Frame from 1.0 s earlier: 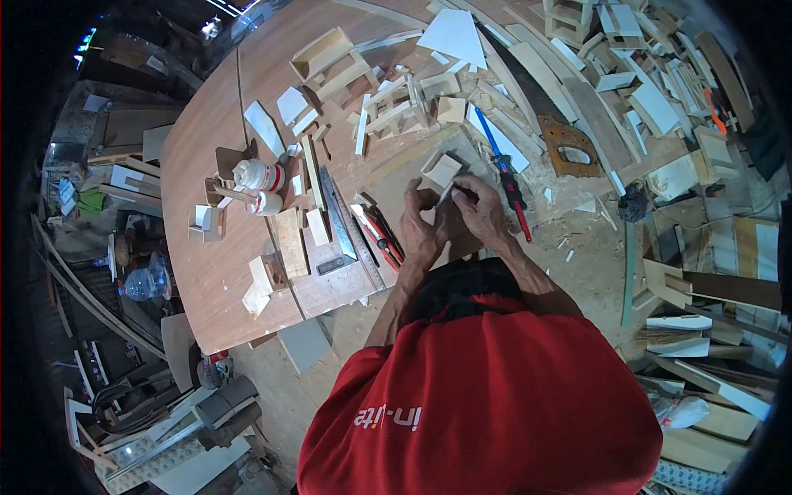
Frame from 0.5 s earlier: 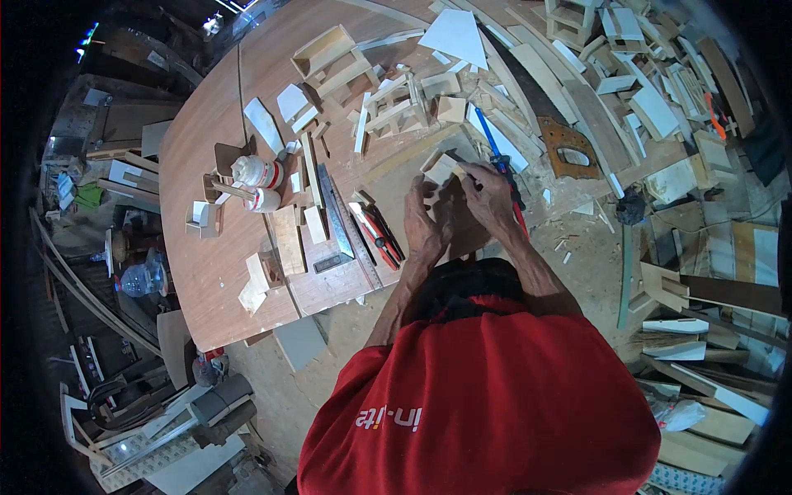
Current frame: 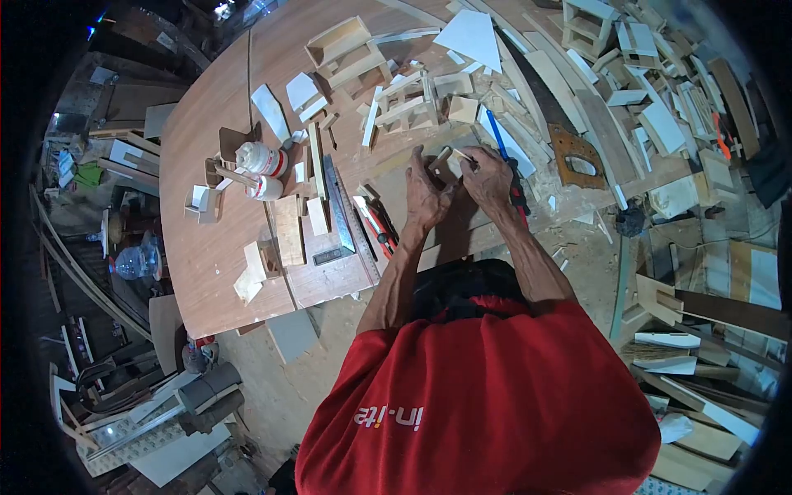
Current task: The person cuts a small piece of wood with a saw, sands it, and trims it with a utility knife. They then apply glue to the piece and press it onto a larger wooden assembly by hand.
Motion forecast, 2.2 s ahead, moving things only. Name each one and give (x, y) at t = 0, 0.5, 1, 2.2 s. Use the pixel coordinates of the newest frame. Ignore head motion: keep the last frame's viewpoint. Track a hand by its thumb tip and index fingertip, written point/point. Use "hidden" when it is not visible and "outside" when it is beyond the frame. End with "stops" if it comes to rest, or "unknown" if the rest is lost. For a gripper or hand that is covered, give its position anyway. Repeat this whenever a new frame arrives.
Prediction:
small flat wooden strip: (441, 158) (439, 159) (439, 158) (443, 216)
pencil: (465, 157) (464, 157) (464, 157) (470, 203)
left hand: (454, 186)/(423, 150) (453, 186)/(419, 148) (453, 186)/(420, 148) (438, 217)/(441, 218)
right hand: (464, 160)/(465, 150) (461, 158)/(464, 151) (461, 157)/(463, 149) (458, 203)/(456, 197)

